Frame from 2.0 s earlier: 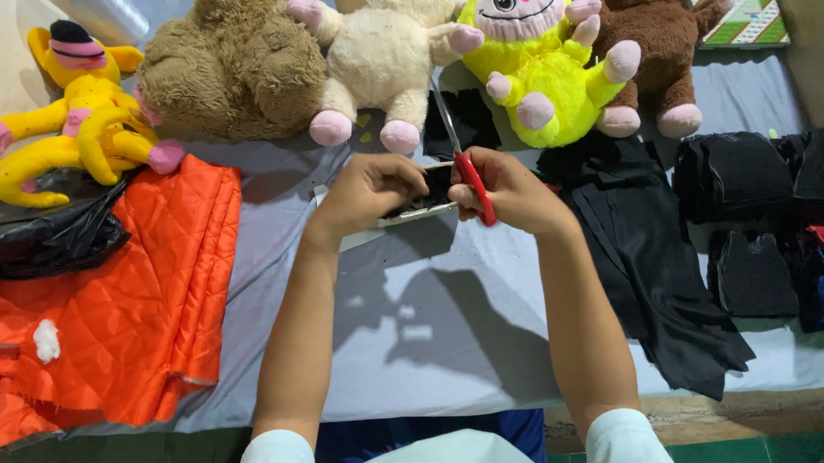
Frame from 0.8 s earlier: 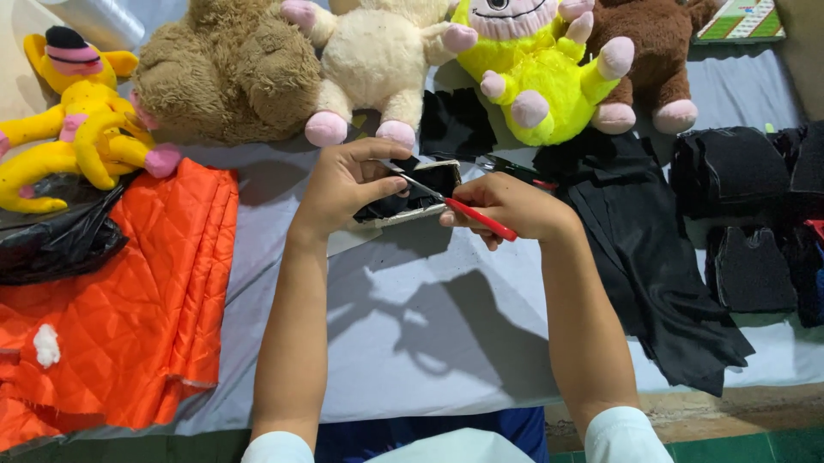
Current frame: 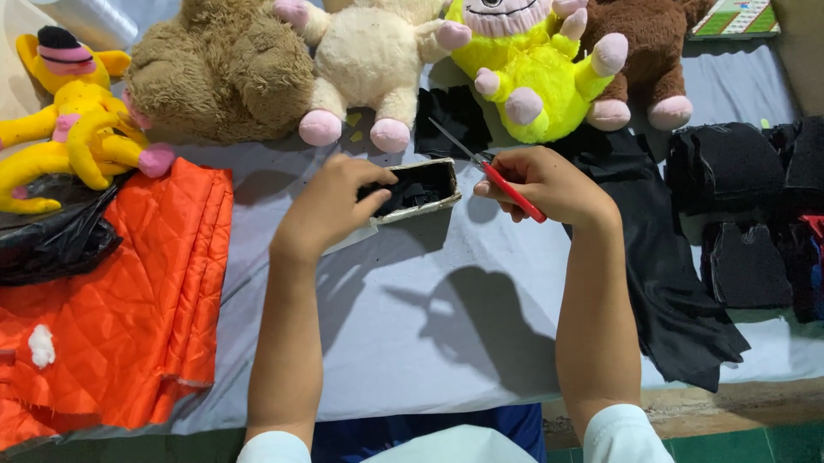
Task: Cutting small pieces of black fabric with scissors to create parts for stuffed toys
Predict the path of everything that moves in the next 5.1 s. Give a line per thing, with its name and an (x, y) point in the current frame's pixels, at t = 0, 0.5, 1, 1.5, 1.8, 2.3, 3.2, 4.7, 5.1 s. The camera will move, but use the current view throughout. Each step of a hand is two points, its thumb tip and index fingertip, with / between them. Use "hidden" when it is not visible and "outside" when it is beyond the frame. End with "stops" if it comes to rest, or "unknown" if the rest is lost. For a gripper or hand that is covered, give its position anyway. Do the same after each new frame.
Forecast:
red-handled scissors: (491, 171) (471, 173) (445, 167) (453, 152) (451, 153) (451, 152) (451, 153) (486, 144) (457, 211)
small cardboard box of black scraps: (402, 192) (393, 187) (399, 190) (398, 189) (397, 189) (392, 187) (391, 185) (260, 183) (255, 189)
left hand: (390, 189)/(396, 182) (415, 205)/(418, 206) (383, 204)/(389, 208) (411, 196)/(412, 204) (406, 196)/(410, 200) (415, 193)/(422, 195) (410, 193)/(405, 195) (274, 219)/(223, 181) (359, 215)/(347, 177)
right hand: (480, 196)/(482, 197) (457, 196)/(463, 196) (436, 186)/(444, 173) (437, 176)/(444, 167) (436, 179)/(445, 169) (438, 178)/(449, 171) (443, 182)/(446, 174) (476, 171)/(476, 163) (465, 211)/(461, 202)

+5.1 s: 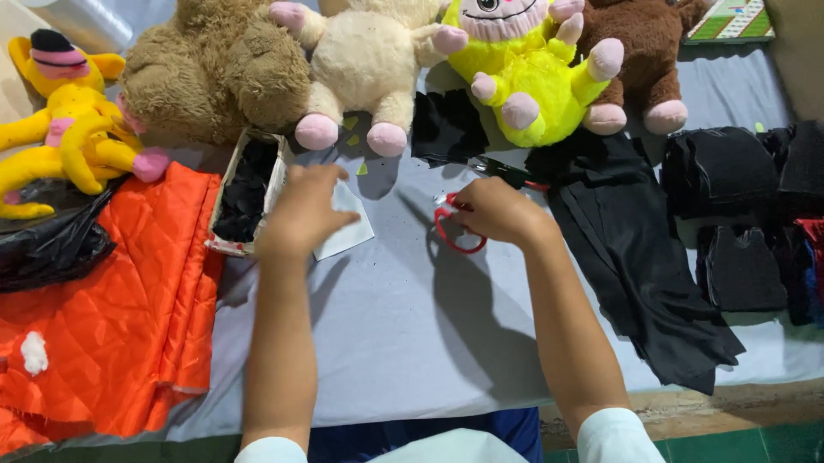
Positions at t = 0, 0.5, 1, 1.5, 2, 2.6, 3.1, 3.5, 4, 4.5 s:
red-handled scissors: (453, 216) (427, 261) (470, 151) (497, 162) (494, 171) stops
long black fabric strip: hidden hidden hidden hidden (603, 213) (475, 282) (431, 222) (429, 226) (466, 283) (465, 292)
white vest-shaped pattern template: (348, 224) (345, 228) (343, 227) (345, 228) (327, 226) stops
left hand: (355, 220)/(343, 182) (358, 230)/(352, 181) (358, 231)/(354, 182) (356, 231)/(355, 188) (406, 216)/(395, 217) (459, 276)/(470, 239) (402, 238)/(408, 243) (362, 265)/(369, 232) (371, 346)/(397, 333) (451, 367)/(481, 334)
right hand: (461, 215)/(458, 206) (454, 250)/(449, 243) (485, 161)/(486, 150) (522, 161)/(519, 152) (610, 170)/(613, 164) (440, 245)/(436, 242) (530, 170)/(521, 171) (553, 169)/(547, 165) (527, 178)/(515, 181) (476, 208)/(471, 216)

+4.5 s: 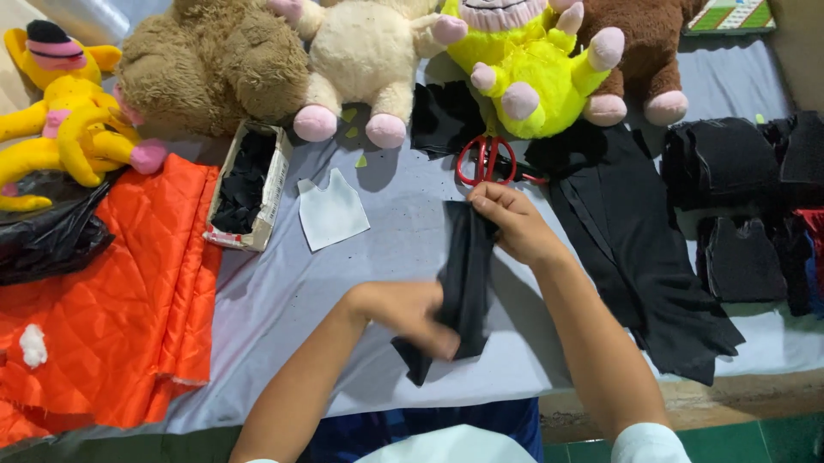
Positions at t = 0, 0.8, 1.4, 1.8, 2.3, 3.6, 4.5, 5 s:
long black fabric strip: (465, 283) (443, 303) (440, 293) stops
white vest-shaped pattern template: (332, 212) (332, 212) (332, 212) (313, 205) (351, 214) (418, 227) (428, 236) (429, 228)
small yellow-green chalk piece: (362, 162) (362, 162) (362, 162) (362, 162) (362, 162) (362, 159) (423, 200) (462, 167)
left hand: (451, 357)/(481, 325) (410, 211)/(414, 208) (412, 193)/(405, 192) (382, 187)/(375, 179) (339, 191)/(324, 169) (361, 180)/(367, 172) (420, 198)/(420, 190) (457, 253)/(444, 204)
right hand: (476, 199)/(471, 207) (437, 208)/(435, 201) (443, 189)/(446, 185) (479, 176)/(487, 171) (487, 177)/(506, 168) (424, 233)/(423, 204) (422, 205)/(419, 191) (459, 168)/(461, 166)

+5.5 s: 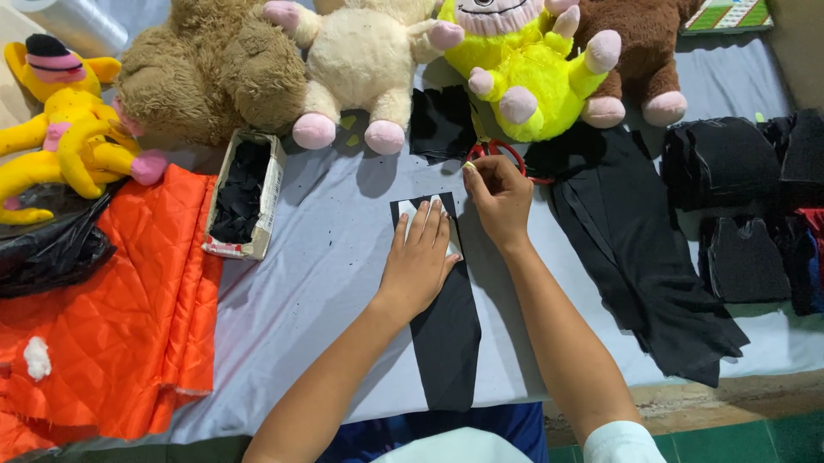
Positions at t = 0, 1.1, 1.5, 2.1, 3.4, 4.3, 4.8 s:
small yellow-green chalk piece: (469, 167) (471, 165) (468, 166) (465, 167) (451, 208) (450, 205) (448, 198)
right hand: (466, 166)/(468, 164) (472, 163)/(472, 159) (469, 165)/(469, 160) (466, 167)/(466, 163) (460, 209)/(458, 211) (458, 207)/(463, 221) (455, 193)/(458, 203)

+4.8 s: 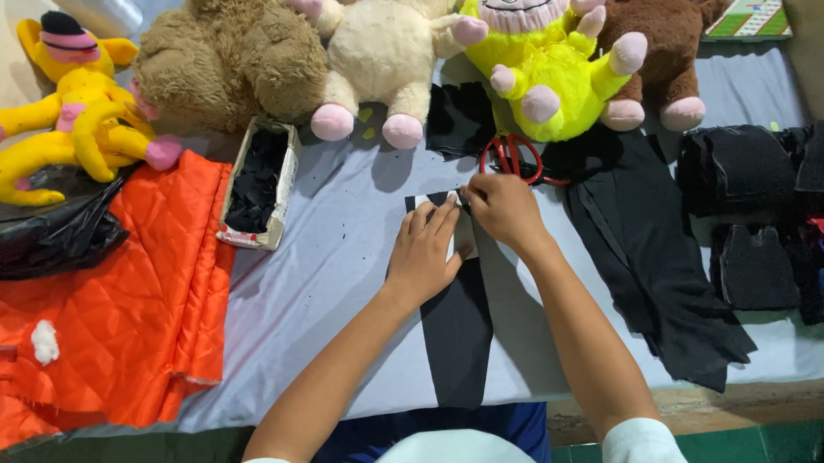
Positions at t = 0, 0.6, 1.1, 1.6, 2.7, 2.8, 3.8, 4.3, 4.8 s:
left hand: (462, 251)/(456, 212) (460, 252)/(455, 215) (460, 252)/(457, 212) (462, 251)/(457, 212) (464, 249)/(459, 210) (464, 248)/(460, 209) (458, 251)/(456, 231) (459, 255)/(446, 249) (470, 249)/(459, 225)
right hand: (471, 190)/(473, 201) (464, 186)/(467, 202) (461, 189)/(467, 203) (464, 184)/(467, 200) (476, 204)/(473, 218) (479, 207)/(474, 220) (471, 192)/(470, 183) (446, 198)/(437, 191) (447, 207)/(435, 201)

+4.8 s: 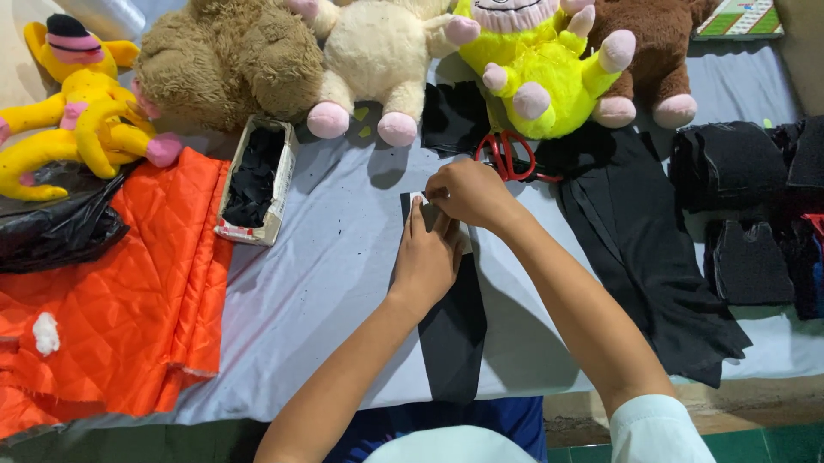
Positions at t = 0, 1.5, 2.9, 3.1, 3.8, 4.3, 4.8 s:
white vest-shaped pattern template: (438, 226) (437, 227) (438, 225) (437, 224) (431, 231) (420, 237) (419, 236)
left hand: (462, 244)/(452, 221) (459, 244)/(455, 214) (459, 250)/(446, 241) (457, 251)/(446, 241) (469, 246)/(455, 208) stops
right hand: (441, 204)/(429, 197) (434, 198)/(423, 194) (448, 189)/(439, 193) (447, 173)/(440, 175) (408, 205)/(407, 206) (416, 197)/(416, 201) (417, 175)/(417, 175)

